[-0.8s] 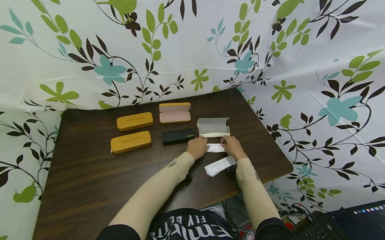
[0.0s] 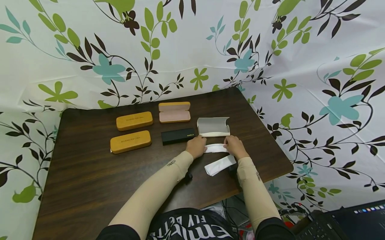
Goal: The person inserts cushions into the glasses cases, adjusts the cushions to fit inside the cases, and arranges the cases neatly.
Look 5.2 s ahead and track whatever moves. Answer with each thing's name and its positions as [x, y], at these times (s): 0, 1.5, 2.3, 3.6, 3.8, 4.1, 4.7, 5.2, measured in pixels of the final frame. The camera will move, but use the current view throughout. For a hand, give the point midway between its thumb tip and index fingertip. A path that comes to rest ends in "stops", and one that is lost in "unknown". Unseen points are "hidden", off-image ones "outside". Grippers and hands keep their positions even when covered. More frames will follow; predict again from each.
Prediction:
white folded cushion: [215, 148] [207, 148] [197, 147] [181, 144] [181, 143] [179, 142] [178, 138] [175, 136]
left hand: [204, 148] [192, 149] [186, 146] [168, 144] [167, 144] [166, 142] [165, 138] [162, 134]
right hand: [224, 147] [215, 147] [206, 145] [190, 141] [189, 140] [189, 139] [189, 136] [187, 134]

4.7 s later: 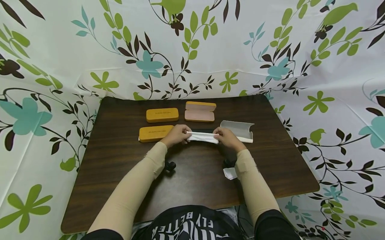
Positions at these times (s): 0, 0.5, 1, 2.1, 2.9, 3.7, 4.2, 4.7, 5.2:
white folded cushion: [203, 137] [200, 134] [200, 130] [200, 123] [200, 119] stops
left hand: [190, 135] [188, 131] [188, 128] [187, 120] [187, 115] stops
right hand: [213, 137] [211, 134] [210, 128] [210, 121] [209, 117] [208, 115] stops

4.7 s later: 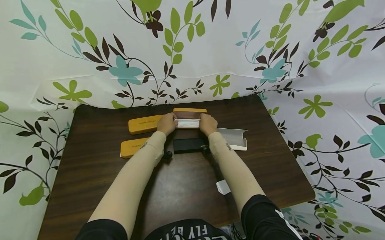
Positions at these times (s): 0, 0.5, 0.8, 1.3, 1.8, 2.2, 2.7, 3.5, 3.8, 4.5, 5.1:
left hand: [174, 121] [173, 120] [172, 120] [171, 120] [172, 111] [173, 114] [173, 114] [173, 116] [173, 117] [173, 121] [173, 123]
right hand: [198, 120] [198, 119] [199, 119] [200, 119] [204, 115] [200, 113] [201, 112] [200, 113] [200, 114] [200, 117] [201, 119]

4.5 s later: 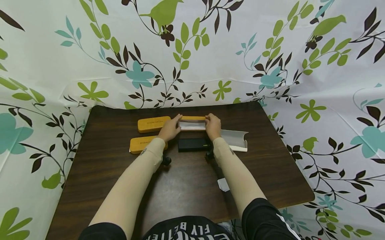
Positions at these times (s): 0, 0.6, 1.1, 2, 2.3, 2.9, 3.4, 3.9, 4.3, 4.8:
left hand: [179, 121] [179, 123] [180, 124] [180, 128] [179, 129] [180, 138] [180, 143] stops
right hand: [204, 118] [204, 120] [205, 122] [206, 126] [205, 125] [205, 132] [200, 141] [196, 144] stops

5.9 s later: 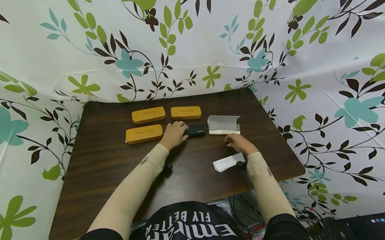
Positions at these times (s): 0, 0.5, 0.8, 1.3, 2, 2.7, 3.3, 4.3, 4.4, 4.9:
white folded cushion: [228, 162] [234, 161] [239, 162] [238, 162] [234, 152] [227, 137] [225, 129] stops
left hand: [187, 134] [213, 156] [217, 166] [216, 167] [215, 153] [212, 139] [211, 131] [210, 127] stops
right hand: [226, 144] [238, 156] [239, 157] [240, 159] [237, 152] [234, 140] [233, 133] [232, 126] stops

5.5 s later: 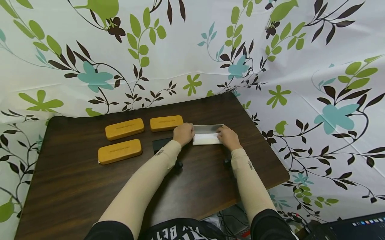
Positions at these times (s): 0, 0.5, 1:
right hand: [216, 135] [222, 126] [220, 128]

